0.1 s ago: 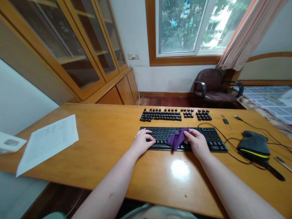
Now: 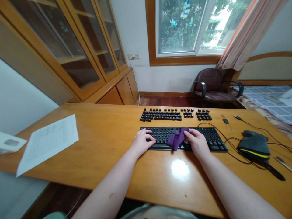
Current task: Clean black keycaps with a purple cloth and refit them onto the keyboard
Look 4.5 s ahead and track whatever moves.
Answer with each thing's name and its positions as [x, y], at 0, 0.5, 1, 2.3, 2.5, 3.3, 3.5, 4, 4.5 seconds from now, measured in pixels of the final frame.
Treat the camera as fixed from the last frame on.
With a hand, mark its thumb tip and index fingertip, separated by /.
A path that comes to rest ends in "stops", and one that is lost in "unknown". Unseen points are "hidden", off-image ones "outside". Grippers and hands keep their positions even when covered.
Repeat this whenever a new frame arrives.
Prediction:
black keycap: [149, 120] [149, 120] [149, 120] [149, 120] [150, 120] [156, 122] [172, 135] [173, 139] [175, 141]
left hand: [154, 141]/[154, 141] [154, 142]/[154, 142] [150, 136]/[146, 127] [148, 121]/[149, 119] [149, 122]/[150, 121] [157, 125]/[158, 122] [170, 137]/[169, 135] [172, 142]/[168, 143] [173, 143]/[170, 144]
right hand: [185, 132]/[184, 133] [184, 132]/[184, 134] [185, 132]/[184, 133] [187, 131]/[186, 129] [187, 131]/[186, 129] [186, 133]/[189, 131] [184, 135]/[187, 134] [177, 142]/[176, 139] [176, 145]/[176, 145]

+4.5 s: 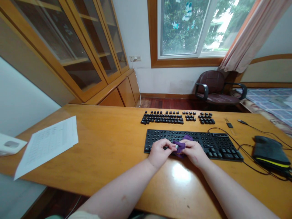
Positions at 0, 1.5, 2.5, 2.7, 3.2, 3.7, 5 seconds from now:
left hand: [175, 149]/[172, 150] [173, 146]/[176, 144] [173, 149]/[177, 146] [171, 146]/[175, 145] [175, 148]/[178, 147] [175, 149]/[178, 148] [172, 146]/[174, 144]
right hand: [178, 150]/[177, 151] [179, 149]/[181, 145] [178, 150]/[179, 149] [178, 150]/[177, 147] [178, 151]/[177, 145] [179, 150]/[178, 147] [179, 147]/[178, 145]

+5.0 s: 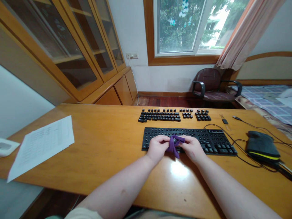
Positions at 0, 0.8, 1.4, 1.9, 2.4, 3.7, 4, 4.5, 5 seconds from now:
purple cloth: [174, 145] [174, 147] [174, 147] [176, 144] [185, 137] [186, 136] [188, 136] stops
black keycap: [177, 142] [175, 142] [174, 143] [165, 135] [157, 143] [156, 143] [156, 145] [156, 146] [155, 147]
left hand: [169, 143]/[172, 141] [172, 144]/[174, 139] [172, 145]/[174, 141] [165, 138]/[165, 135] [156, 145]/[157, 142] [156, 145]/[156, 142] [157, 143]/[157, 142] stops
right hand: [176, 144]/[175, 141] [176, 146]/[174, 142] [176, 146]/[174, 139] [182, 136]/[182, 134] [196, 127]/[197, 130] [199, 127]/[199, 129] [201, 127]/[202, 129] stops

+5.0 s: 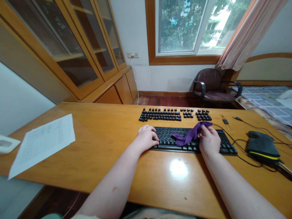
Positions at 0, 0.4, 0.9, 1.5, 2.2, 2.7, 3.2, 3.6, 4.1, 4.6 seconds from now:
purple cloth: [190, 135] [190, 135] [190, 136] [190, 135] [190, 135] [190, 135] [179, 139] [179, 138] [176, 139] [175, 139]
black keycap: [146, 120] [146, 120] [146, 120] [146, 120] [145, 120] [145, 121] [174, 136] [174, 138] [176, 140] [176, 142]
left hand: [159, 143]/[158, 141] [158, 143]/[158, 141] [146, 124]/[146, 124] [146, 121]/[146, 120] [146, 122]/[147, 120] [147, 121]/[147, 120] [172, 138]/[174, 133] [173, 141]/[175, 135] [173, 141]/[176, 138] [174, 142]/[176, 141]
right hand: [203, 126]/[203, 129] [202, 126]/[202, 129] [202, 126]/[202, 129] [201, 126]/[201, 129] [201, 126]/[201, 130] [201, 126]/[201, 128] [182, 138]/[181, 133] [182, 135]/[184, 134] [178, 142]/[177, 138] [178, 141]/[177, 142]

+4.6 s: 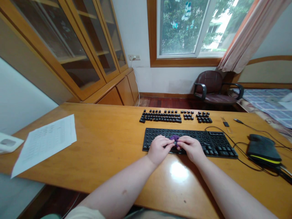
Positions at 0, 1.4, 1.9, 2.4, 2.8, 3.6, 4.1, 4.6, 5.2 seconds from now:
purple cloth: [175, 141] [177, 139] [177, 142] [169, 144] [173, 149] [175, 150] [171, 147] [170, 152] [171, 154]
black keycap: [176, 144] [178, 140] [184, 136] [178, 140] [177, 142] [176, 142] [178, 139] [175, 141] [174, 139]
left hand: [174, 144]/[176, 143] [175, 144]/[176, 136] [174, 143]/[173, 145] [168, 136]/[168, 136] [173, 145]/[173, 139] [171, 142]/[173, 140] [169, 141]/[169, 133] [172, 143]/[174, 137] [173, 143]/[174, 137]
right hand: [178, 143]/[177, 144] [177, 144]/[177, 140] [183, 139]/[182, 136] [178, 144]/[179, 141] [176, 145]/[177, 144] [176, 146]/[175, 142] [177, 143]/[177, 139] [177, 144]/[175, 142] [178, 142]/[178, 139]

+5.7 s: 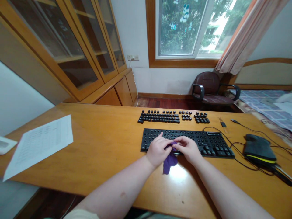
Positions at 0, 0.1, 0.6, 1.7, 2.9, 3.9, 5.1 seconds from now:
purple cloth: [170, 158] [170, 158] [170, 158] [187, 144] stops
black keycap: hidden hidden hidden [158, 135] [151, 143] [150, 146] [148, 149]
left hand: [171, 146]/[175, 143] [171, 146]/[175, 144] [172, 146]/[174, 144] [157, 139]/[159, 135] [151, 145]/[153, 144] [152, 145]/[152, 144] [138, 124]/[139, 120]
right hand: [173, 145]/[174, 143] [174, 144]/[174, 144] [174, 145]/[175, 146] [202, 128]/[199, 128] [198, 128]/[196, 130] stops

